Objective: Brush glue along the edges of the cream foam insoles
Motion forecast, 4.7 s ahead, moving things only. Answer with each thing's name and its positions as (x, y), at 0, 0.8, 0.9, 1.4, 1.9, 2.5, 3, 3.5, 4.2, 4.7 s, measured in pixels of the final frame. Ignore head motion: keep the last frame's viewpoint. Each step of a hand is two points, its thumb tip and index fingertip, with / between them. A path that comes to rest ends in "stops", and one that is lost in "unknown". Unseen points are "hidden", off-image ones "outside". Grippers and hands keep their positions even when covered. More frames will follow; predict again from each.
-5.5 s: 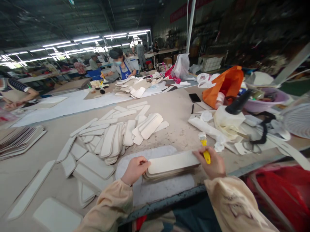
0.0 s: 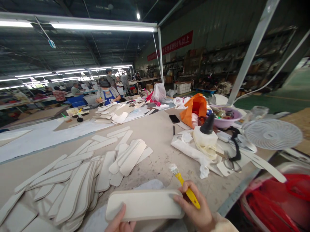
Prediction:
yellow glue brush: (185, 187) (188, 190) (187, 191) (188, 193) (188, 195) (192, 193) (191, 192) (188, 186) (143, 216) (177, 194)
cream foam insole: (144, 205) (146, 215) (144, 217) (141, 231) outside outside outside (153, 230) (152, 217) (148, 225)
beige insole backing board: (144, 206) (146, 217) (145, 219) outside outside outside outside (153, 231) (152, 219) (149, 228)
left hand: (128, 205)/(121, 194) (124, 208)/(121, 197) (124, 209)/(120, 199) (124, 214)/(118, 202) (111, 217)/(115, 204) (114, 215)/(119, 203) (118, 218)/(122, 205) (122, 228)/(121, 220) (123, 223)/(122, 218) (124, 225)/(126, 219)
right hand: (176, 196)/(184, 194) (177, 202)/(186, 195) (178, 203)/(186, 195) (179, 208)/(188, 197) (179, 208)/(188, 200) (182, 203)/(191, 195) (182, 201)/(191, 194) (177, 193)/(185, 189) outside (171, 209)/(173, 204)

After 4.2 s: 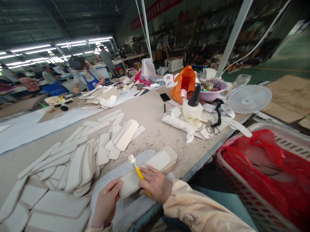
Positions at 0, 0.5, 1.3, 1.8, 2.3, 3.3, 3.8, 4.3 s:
yellow glue brush: (139, 174) (166, 156) (180, 151) hidden hidden (158, 161) (175, 158) (133, 199)
cream foam insole: (145, 171) (142, 176) (100, 208) outside outside stops
beige insole backing board: (145, 173) (142, 177) (100, 209) outside outside stops
left hand: (124, 181)/(123, 178) (124, 181)/(125, 178) (78, 198)/(84, 191) outside (92, 212)/(89, 196) (135, 191)/(125, 172) (135, 190)/(124, 172) (135, 190)/(121, 173)
right hand: (139, 195)/(140, 187) (161, 166)/(164, 163) (173, 159)/(176, 155) unknown

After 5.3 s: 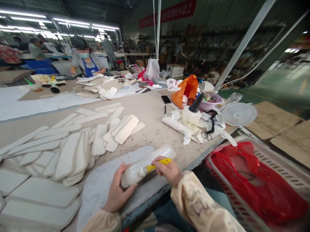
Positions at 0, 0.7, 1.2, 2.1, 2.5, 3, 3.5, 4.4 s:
yellow glue brush: (156, 166) (176, 159) (192, 139) (189, 140) (191, 139) (184, 143) (176, 145) (173, 145)
cream foam insole: (126, 129) (126, 129) (126, 129) (127, 128) (132, 133) (157, 161) (151, 164) (150, 164)
left hand: (134, 182)/(123, 163) (133, 182)/(124, 164) (113, 169)/(117, 164) (122, 138)/(122, 137) (120, 137)/(120, 138) (133, 161)/(132, 166) (130, 170)/(126, 174) (129, 174)/(128, 169)
right hand: (154, 162)/(152, 167) (172, 157)/(170, 158) (193, 136)/(191, 136) (192, 138)/(187, 138) (190, 138)/(186, 138) (177, 147)/(182, 145) (169, 150)/(173, 147) (167, 151)/(169, 148)

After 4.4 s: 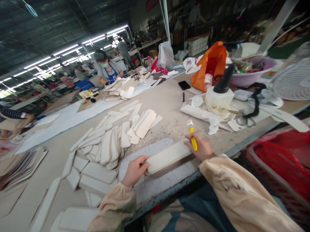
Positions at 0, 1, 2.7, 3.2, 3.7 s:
yellow glue brush: (192, 136) (193, 135) hidden (203, 133) (207, 133)
cream foam insole: (169, 155) (168, 157) (167, 156) (175, 163) (180, 165)
beige insole backing board: (169, 157) (169, 157) (167, 157) (175, 164) (180, 166)
left hand: (149, 163)/(149, 159) (149, 164)/(148, 159) (148, 166)/(147, 163) (162, 178)/(170, 180) (174, 184)/(178, 184)

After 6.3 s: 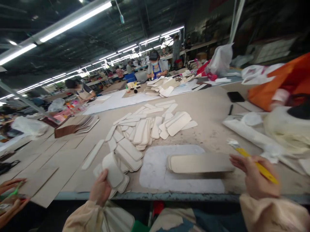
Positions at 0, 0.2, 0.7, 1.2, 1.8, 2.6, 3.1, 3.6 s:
yellow glue brush: (253, 162) (253, 162) (255, 163) (249, 161) (285, 164) outside outside (278, 169)
cream foam insole: (112, 169) (114, 169) (126, 135) (133, 133) (141, 130) stops
beige insole backing board: (112, 169) (114, 170) (126, 135) (133, 133) (141, 130) stops
left hand: (111, 170)/(111, 166) (112, 169)/(113, 165) (125, 134)/(127, 130) unknown
right hand: (244, 157)/(248, 161) (244, 158)/(247, 160) (244, 159)/(247, 161) (240, 158)/(242, 159) (288, 160)/(277, 157) (303, 136)/(301, 141) outside (289, 166)/(274, 164)

